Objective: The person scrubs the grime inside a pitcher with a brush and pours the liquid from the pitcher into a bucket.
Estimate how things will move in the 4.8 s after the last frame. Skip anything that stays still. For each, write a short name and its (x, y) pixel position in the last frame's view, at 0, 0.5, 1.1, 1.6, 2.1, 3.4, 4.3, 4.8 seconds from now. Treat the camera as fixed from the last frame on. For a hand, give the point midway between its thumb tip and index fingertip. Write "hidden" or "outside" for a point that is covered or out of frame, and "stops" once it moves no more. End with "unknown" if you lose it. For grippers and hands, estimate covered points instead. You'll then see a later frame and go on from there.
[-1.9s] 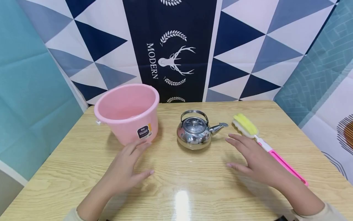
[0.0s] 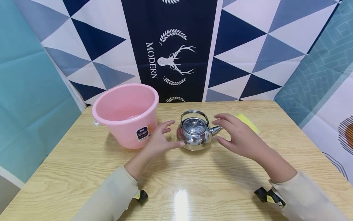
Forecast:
round steel teapot lid: (194, 126) (194, 126) (194, 126) (194, 126) (192, 127) (193, 127) (197, 129) (202, 140)
left hand: (185, 131) (191, 130) stops
right hand: (220, 131) (216, 129) (208, 127) (202, 128) (199, 127) (198, 125) (204, 130) (208, 141)

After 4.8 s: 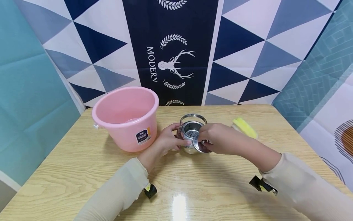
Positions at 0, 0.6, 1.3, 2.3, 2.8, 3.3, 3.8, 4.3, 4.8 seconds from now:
round steel teapot lid: (202, 143) (205, 157) (214, 163) (224, 164) stops
right hand: (208, 144) (211, 158) (221, 164) (230, 164) (229, 163) (225, 158) (217, 145) (204, 139) (198, 137)

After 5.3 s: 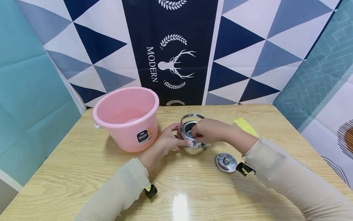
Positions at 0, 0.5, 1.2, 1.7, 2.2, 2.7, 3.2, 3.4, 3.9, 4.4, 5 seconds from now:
perforated steel strainer cup: (191, 130) (191, 129) (192, 127) (194, 124) (201, 122) (214, 125) (226, 127) (231, 129) (239, 133) (238, 143) (237, 144)
right hand: (204, 140) (207, 135) (206, 133) (206, 129) (214, 131) (227, 133) (240, 137) (244, 139) (251, 144) (252, 150) (250, 151)

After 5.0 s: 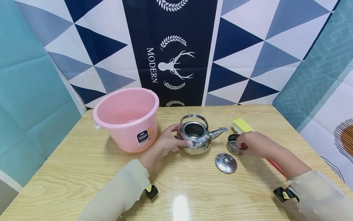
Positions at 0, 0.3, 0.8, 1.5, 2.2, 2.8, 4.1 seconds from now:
pink-handled yellow sponge brush: (271, 161) (271, 161) (271, 161) (271, 161) (271, 161) (266, 154) (266, 129)
right hand: (249, 151) (247, 152) (245, 147) (257, 142) (267, 147) (274, 158) (274, 132)

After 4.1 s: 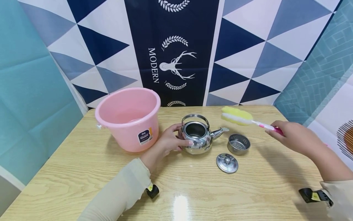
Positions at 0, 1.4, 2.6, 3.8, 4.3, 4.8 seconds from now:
pink-handled yellow sponge brush: (267, 126) (218, 111) (202, 117) (198, 118) (201, 119) (202, 121)
right hand: (276, 133) (233, 110) (215, 114) (208, 113) (211, 111) (210, 117)

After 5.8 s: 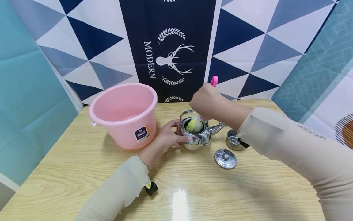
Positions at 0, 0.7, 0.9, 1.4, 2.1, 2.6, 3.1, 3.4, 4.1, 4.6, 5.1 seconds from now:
pink-handled yellow sponge brush: (199, 117) (200, 119) (196, 118) (193, 121) (198, 126) (195, 125) (193, 122) (194, 124) (196, 127) (191, 123) (199, 124)
right hand: (210, 113) (211, 116) (206, 116) (207, 115) (214, 117) (209, 121) (207, 118) (213, 118) (211, 124) (210, 120) (214, 119)

